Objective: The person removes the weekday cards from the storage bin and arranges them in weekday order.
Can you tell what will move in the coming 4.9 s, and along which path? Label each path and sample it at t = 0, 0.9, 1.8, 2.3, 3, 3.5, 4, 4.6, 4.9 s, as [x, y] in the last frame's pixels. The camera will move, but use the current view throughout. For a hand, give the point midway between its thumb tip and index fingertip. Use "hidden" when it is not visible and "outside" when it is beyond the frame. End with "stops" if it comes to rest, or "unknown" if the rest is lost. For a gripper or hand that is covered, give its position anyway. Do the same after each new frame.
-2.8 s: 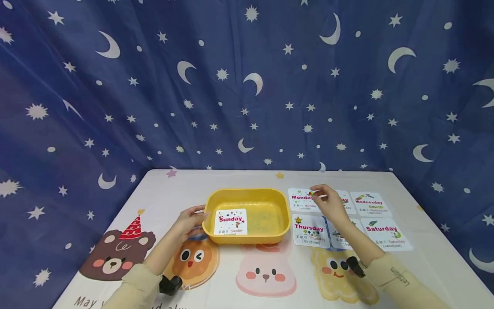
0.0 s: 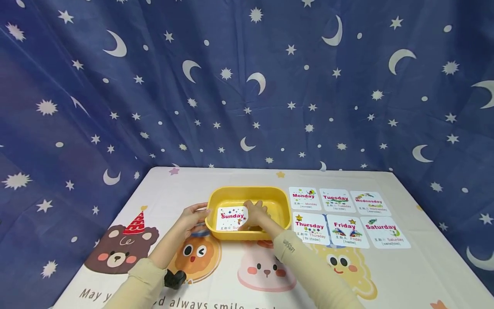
white Sunday card: [233, 218] hidden [243, 215] [247, 208] [250, 198] [266, 202] [290, 212] [309, 232] [316, 239]

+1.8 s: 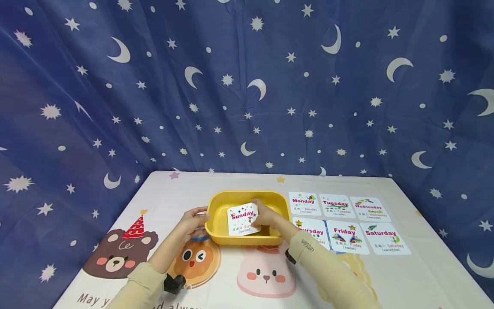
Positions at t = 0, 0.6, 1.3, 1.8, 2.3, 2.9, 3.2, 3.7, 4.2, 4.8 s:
white Sunday card: [243, 219] [246, 212] [250, 202] [266, 206] [290, 217] [309, 236] [316, 244] [315, 262] [317, 270] [318, 272]
right hand: [250, 213] [254, 204] [260, 194] [277, 197] [301, 208] [318, 228] [324, 237] [324, 253] [323, 261] [322, 266]

